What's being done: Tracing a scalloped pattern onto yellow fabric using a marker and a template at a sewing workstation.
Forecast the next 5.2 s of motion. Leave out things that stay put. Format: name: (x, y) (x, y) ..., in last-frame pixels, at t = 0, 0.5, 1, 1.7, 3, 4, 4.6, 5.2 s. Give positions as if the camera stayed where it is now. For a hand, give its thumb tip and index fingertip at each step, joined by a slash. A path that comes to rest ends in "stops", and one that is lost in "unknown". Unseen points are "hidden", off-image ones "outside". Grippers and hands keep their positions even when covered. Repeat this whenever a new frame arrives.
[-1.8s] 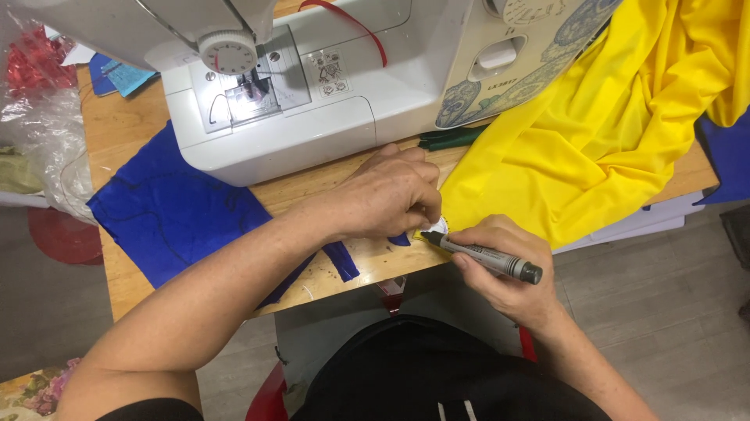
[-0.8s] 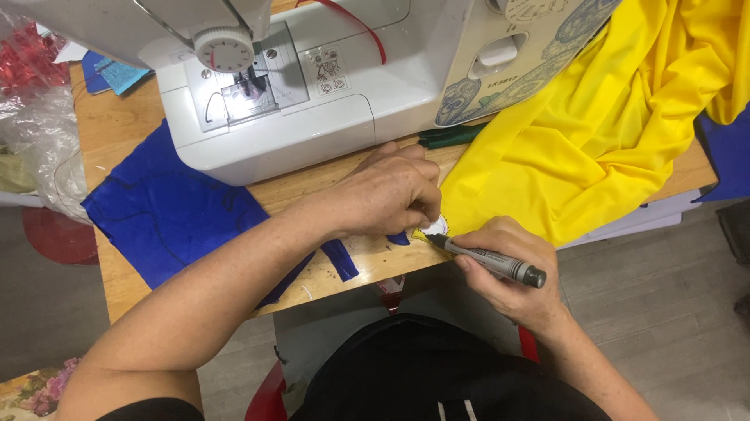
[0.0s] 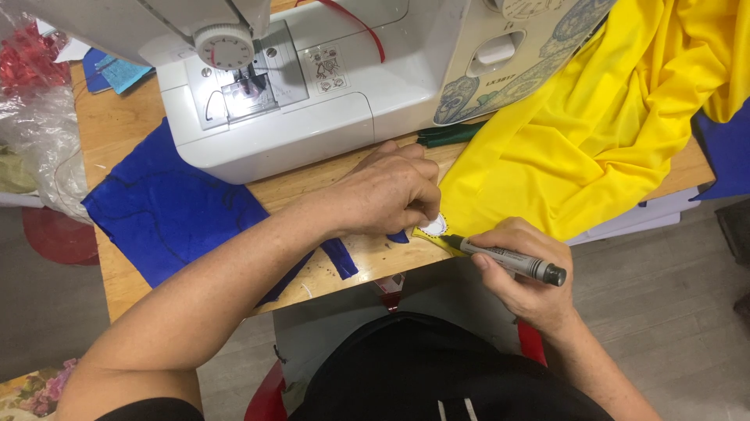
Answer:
black marker with silver barrel: (504, 257) (508, 255) (508, 251) (519, 251) (493, 254) (522, 249) (557, 237) (573, 224)
left hand: (424, 227)/(423, 223) (424, 226)/(425, 224) (424, 226)/(425, 224) (421, 225)/(425, 223) (426, 229)/(427, 222) (426, 227)/(430, 217) (427, 230)/(433, 214) (406, 227)/(403, 236)
right hand: (470, 252)/(466, 241) (473, 249)/(469, 239) (474, 245)/(472, 235) (487, 242)/(484, 232) (462, 251)/(458, 236) (488, 240)/(485, 230) (528, 230)/(524, 216) (550, 220)/(547, 207)

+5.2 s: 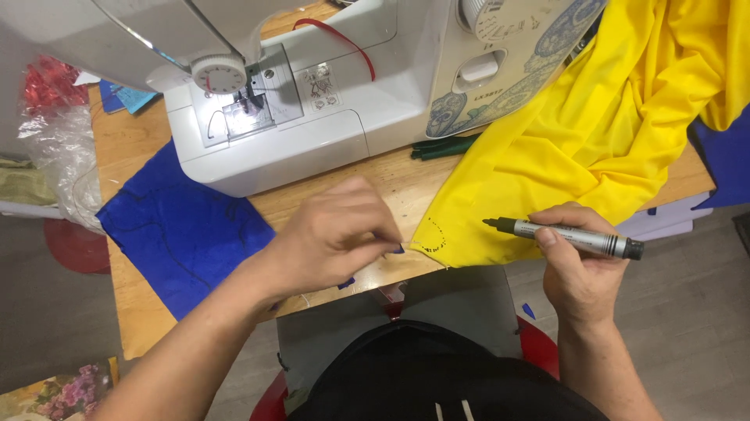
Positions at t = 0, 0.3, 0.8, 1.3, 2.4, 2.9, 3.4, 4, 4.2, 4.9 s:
black marker with silver barrel: (565, 236) (557, 231) (556, 237) (549, 222) (541, 206) (538, 204) (542, 208) (540, 208) (538, 208) (545, 229)
small white template: hidden hidden hidden (52, 140) (132, 33) (133, 34) (146, 35) (137, 36) (142, 32) hidden
left hand: (397, 240)/(394, 248) (347, 135)/(356, 140) (357, 52)/(373, 53) (12, 160)/outside (112, 36)/(106, 18) (110, 25)/(92, 17) (123, 30)/(109, 21) (112, 30)/(91, 26) (119, 29)/(99, 27) (31, 50)/(23, 50)
right hand: (542, 232)/(539, 219) (535, 226)/(529, 217) (533, 234)/(524, 222) (526, 216)/(519, 213) (532, 203)/(522, 197) (528, 201)/(520, 198) (525, 203)/(519, 198) (522, 204)/(516, 201) (521, 202)/(514, 198) (529, 228)/(522, 217)

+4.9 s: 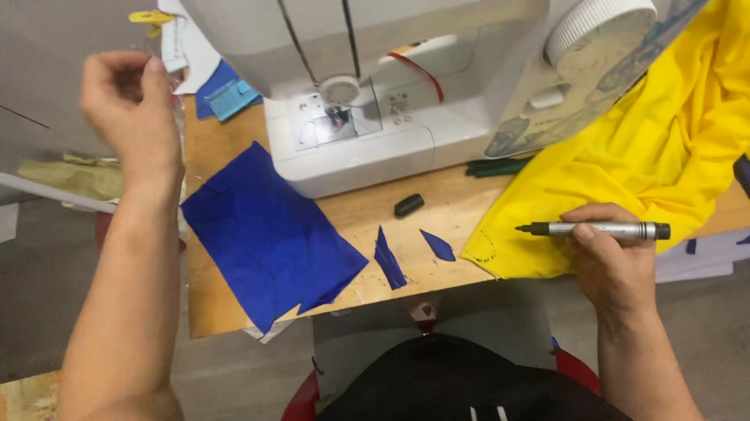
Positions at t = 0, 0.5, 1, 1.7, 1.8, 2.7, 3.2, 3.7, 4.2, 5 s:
black marker with silver barrel: (594, 230) (622, 218) (633, 231) (621, 215) (612, 215) (605, 214) (596, 213) (586, 199) (571, 205) (535, 199)
small blue diamond-shaped fabric piece: (438, 246) (438, 246) (438, 237) (506, 216) (501, 212) (505, 224) (522, 220) (517, 215) (490, 205) (501, 212)
yellow fabric: (639, 152) (639, 152) (639, 152) (639, 152) (639, 152) (639, 152) (639, 152) (639, 152) (639, 152) (662, 127)
left hand: (151, 63)/(147, 63) (439, 233)/(440, 226) (432, 235)/(430, 238) (501, 219)/(518, 214) (501, 218)/(517, 215) (513, 217)/(523, 214) (524, 213)/(527, 204) (514, 210)/(522, 199) (494, 202)/(501, 192) (494, 212)/(506, 211)
right hand: (578, 230)/(571, 219) (610, 213)/(599, 205) (618, 229)/(609, 216) (589, 216)/(593, 190) (582, 214)/(587, 190) (575, 219)/(581, 192) (554, 219)/(569, 196) (540, 217)/(562, 185) (535, 218)/(543, 196) (527, 200)/(518, 199)

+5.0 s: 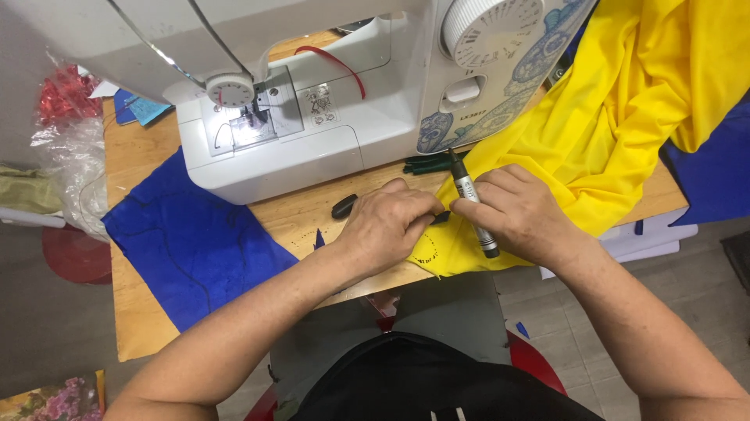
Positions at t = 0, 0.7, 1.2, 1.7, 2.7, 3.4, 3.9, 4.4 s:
black marker with silver barrel: (471, 203) (486, 216) (490, 213) (484, 211) (498, 200) (507, 200) stops
small blue diamond-shaped fabric piece: (441, 216) (442, 222) (443, 213) (461, 256) (446, 222) stops
left hand: (428, 218)/(440, 216) (429, 221)/(439, 226) (435, 212)/(449, 203) (448, 262)/(460, 260) (424, 207)/(434, 193) (430, 218)/(424, 208) (444, 206)/(457, 194) (443, 215)/(453, 201)
right hand: (465, 205)/(455, 204) (474, 222)/(462, 218) (474, 217)/(465, 213) (475, 217)/(464, 211) (460, 227)/(479, 189) (464, 229)/(488, 188) stops

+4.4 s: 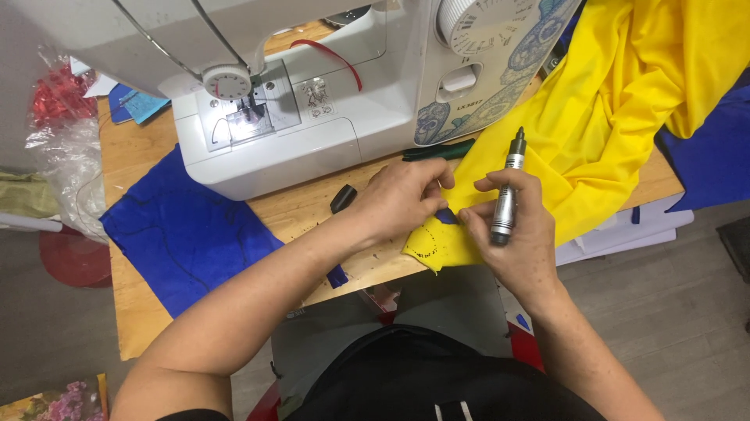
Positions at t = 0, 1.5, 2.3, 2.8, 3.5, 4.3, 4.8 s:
black marker with silver barrel: (509, 188) (513, 210) (561, 208) (552, 202) (527, 217) (510, 170) (503, 163)
small blue diamond-shaped fabric piece: (446, 215) (444, 206) (453, 213) (444, 210) (434, 208) (350, 200) (350, 200)
yellow fabric: (591, 126) (591, 126) (591, 126) (591, 126) (591, 126) (627, 93) (607, 101)
left hand: (440, 205)/(450, 190) (415, 192)/(417, 188) (441, 208)/(445, 207) (400, 203)/(402, 197) (418, 208)/(419, 207) (465, 244)/(463, 227) (445, 247)/(442, 243)
right hand: (464, 215)/(488, 177) (480, 225)/(487, 203) (524, 219)/(540, 200) (513, 215)/(531, 195) (491, 229)/(500, 207) (507, 168)/(492, 176) (499, 170)/(490, 169)

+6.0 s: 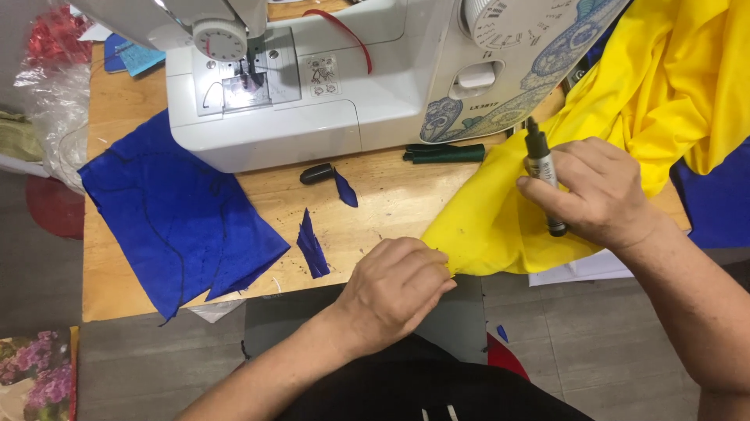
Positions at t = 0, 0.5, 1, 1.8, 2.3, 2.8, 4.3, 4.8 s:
black marker with silver barrel: (544, 178) (532, 201) (478, 201) (502, 218) (491, 304) (515, 216) (528, 224) (540, 242)
small blue diamond-shaped fabric piece: (346, 189) (346, 189) (346, 189) (346, 189) (346, 189) (346, 189) (354, 203) (377, 191)
yellow fabric: (615, 125) (613, 128) (612, 130) (609, 131) (612, 140) (610, 141) (595, 148) (595, 148)
left hand: (452, 279)/(445, 275) (424, 248)/(423, 240) (427, 223)/(421, 223) (425, 215)/(436, 212) (440, 244)/(469, 209) (433, 259)/(463, 214) (341, 191)/(335, 202) (363, 190)/(357, 194)
right hand: (530, 164)/(526, 179) (512, 193)/(512, 202) (469, 209)/(455, 202) (482, 230)/(475, 221) (473, 296)/(473, 305) (486, 225)/(491, 216) (489, 229)/(507, 221) (493, 239)/(520, 233)

